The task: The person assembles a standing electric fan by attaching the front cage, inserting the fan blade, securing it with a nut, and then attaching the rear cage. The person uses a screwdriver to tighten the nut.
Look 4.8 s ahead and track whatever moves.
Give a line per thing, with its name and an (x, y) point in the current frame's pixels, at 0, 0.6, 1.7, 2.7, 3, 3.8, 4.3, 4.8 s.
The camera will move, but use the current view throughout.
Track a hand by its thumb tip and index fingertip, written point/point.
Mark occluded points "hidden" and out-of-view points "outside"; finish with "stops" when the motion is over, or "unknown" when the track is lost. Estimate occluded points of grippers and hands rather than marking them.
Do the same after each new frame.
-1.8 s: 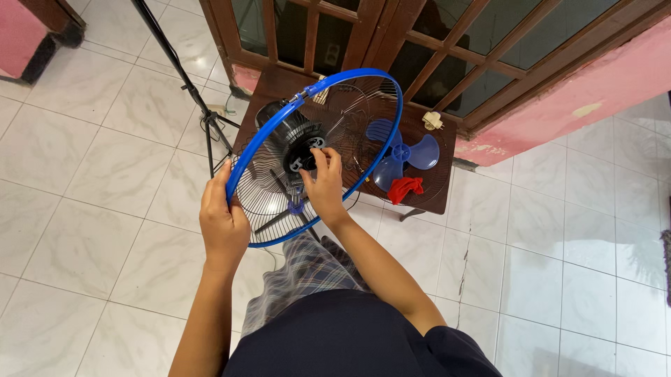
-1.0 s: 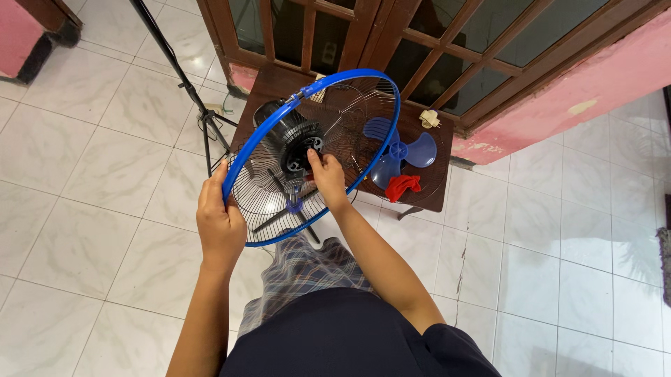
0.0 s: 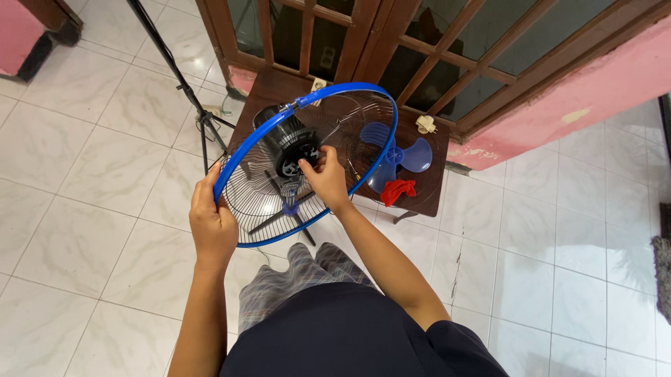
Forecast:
right hand: (302, 164)/(320, 152) (293, 182)/(308, 151) (293, 173)/(310, 148) (295, 171)/(312, 158) (307, 156)/(311, 162) (311, 159)/(298, 174) (299, 165)/(315, 153) (306, 158)/(306, 176)

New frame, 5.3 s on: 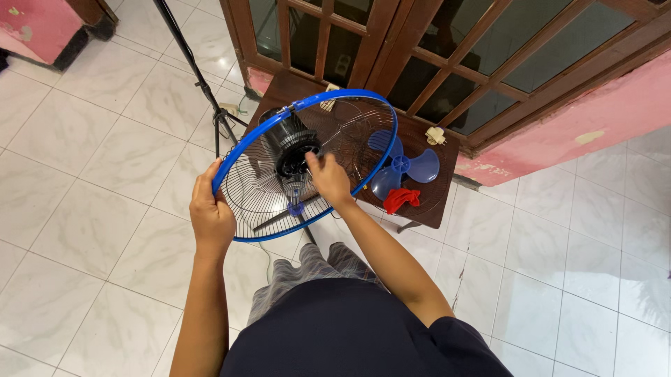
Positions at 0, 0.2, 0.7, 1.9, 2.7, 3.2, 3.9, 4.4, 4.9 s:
blue-rimmed wire fan cage: (304, 164) (306, 164) (306, 164) (306, 164) (307, 152) (307, 148) (309, 145) (308, 147) (303, 146)
black plastic lock nut: (300, 161) (301, 161) (302, 161) (301, 162) (304, 153) (308, 156) (312, 153) (312, 156) (307, 153)
left hand: (214, 193)/(218, 159) (217, 192)/(221, 157) (217, 191)/(220, 158) (216, 188)/(220, 159) (232, 172)/(230, 145) (231, 165)/(233, 138) (235, 167)/(239, 134) (234, 166)/(237, 135) (227, 164)/(233, 133)
right hand: (309, 155)/(322, 166) (294, 163)/(320, 159) (315, 153)/(306, 176) (295, 170)/(317, 151) (295, 166)/(321, 143) (309, 154)/(317, 162) (310, 153)/(323, 162) (325, 150)/(310, 166) (299, 155)/(316, 156)

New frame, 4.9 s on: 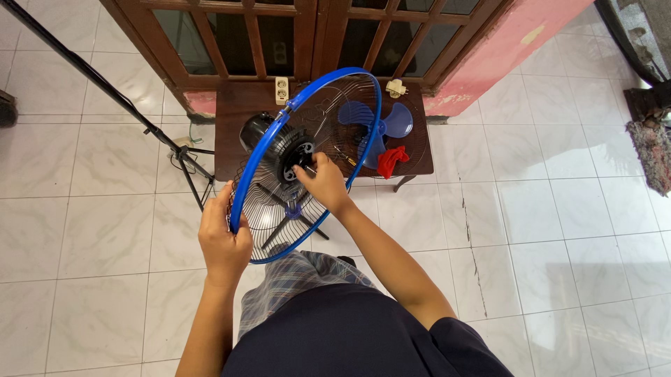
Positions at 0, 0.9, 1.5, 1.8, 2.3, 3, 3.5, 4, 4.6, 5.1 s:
right hand: (295, 168)/(311, 161) (299, 165)/(310, 166) (295, 168)/(312, 152) (300, 158)/(307, 165) (295, 176)/(313, 154) (294, 180)/(309, 153) (297, 169)/(311, 165) (298, 171)/(316, 154) (293, 178)/(308, 158) (308, 155)/(307, 168)

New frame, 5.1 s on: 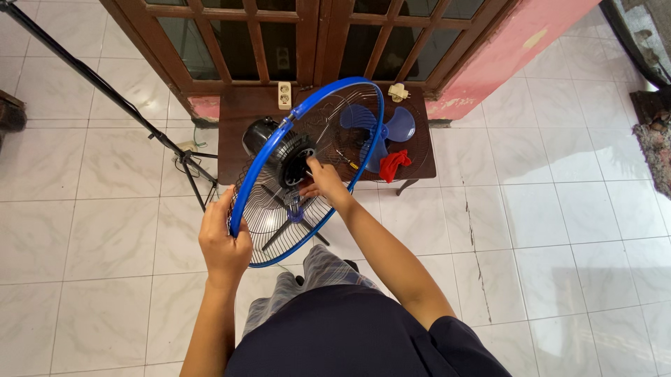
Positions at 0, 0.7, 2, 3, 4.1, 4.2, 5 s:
right hand: (309, 157)/(308, 169) (297, 164)/(312, 158) (296, 182)/(314, 168) (300, 174)/(313, 172) (299, 179)/(317, 164) (299, 179)/(318, 167) (303, 164)/(308, 180)

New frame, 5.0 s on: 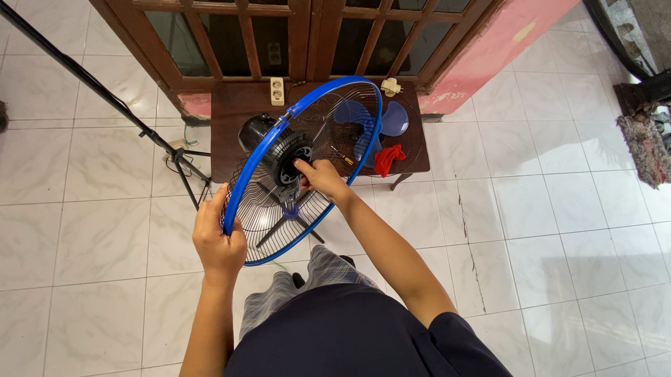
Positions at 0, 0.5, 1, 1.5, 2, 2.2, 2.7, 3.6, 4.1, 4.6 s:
blue-rimmed wire fan cage: (302, 170) (303, 171) (303, 173) (302, 174) (301, 170) (302, 172) (302, 172) (268, 178) stops
black plastic lock nut: (297, 165) (297, 166) (296, 168) (297, 169) (295, 166) (295, 168) (296, 169) (262, 170) stops
left hand: (230, 218)/(224, 185) (231, 218)/(226, 184) (231, 218)/(225, 185) (227, 218)/(223, 187) (230, 216)/(222, 188) (230, 220)/(223, 188) (228, 223)/(222, 190) (361, 172)/(363, 164) (345, 179)/(340, 177) (345, 162)/(338, 156)
right hand: (295, 160)/(301, 177) (292, 177)/(308, 160) (290, 175)/(303, 159) (292, 170)/(306, 165) (289, 178)/(304, 162) (289, 178)/(306, 168) (291, 175)/(305, 159) (408, 186)/(406, 188) (411, 182)/(410, 184) (410, 173)/(407, 175)

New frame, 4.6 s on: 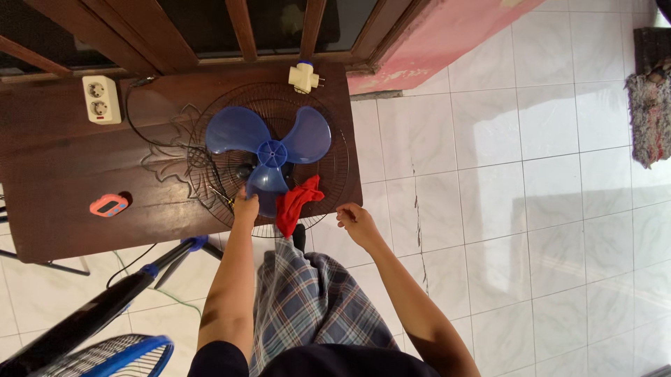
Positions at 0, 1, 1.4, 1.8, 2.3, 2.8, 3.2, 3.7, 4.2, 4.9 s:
blue-rimmed wire fan cage: (110, 358) (110, 358) (110, 358) (110, 358) (110, 358) (110, 358) (110, 358) (110, 358) (110, 358) (33, 368)
blue three-wing fan blade: (272, 154) (273, 163) (274, 158) (247, 167) (327, 294) outside outside outside outside outside
left hand: (257, 188)/(248, 176) (264, 194)/(251, 187) (261, 186)/(257, 183) (254, 186)/(249, 184) (280, 218)/(281, 202) (318, 354)/(305, 320) outside outside outside outside
right hand: (341, 212)/(339, 211) (341, 205)/(338, 204) (338, 205)/(336, 204) (326, 210)/(326, 201) (368, 257)/(362, 238) (456, 329)/(440, 320) outside/(392, 373) outside outside outside

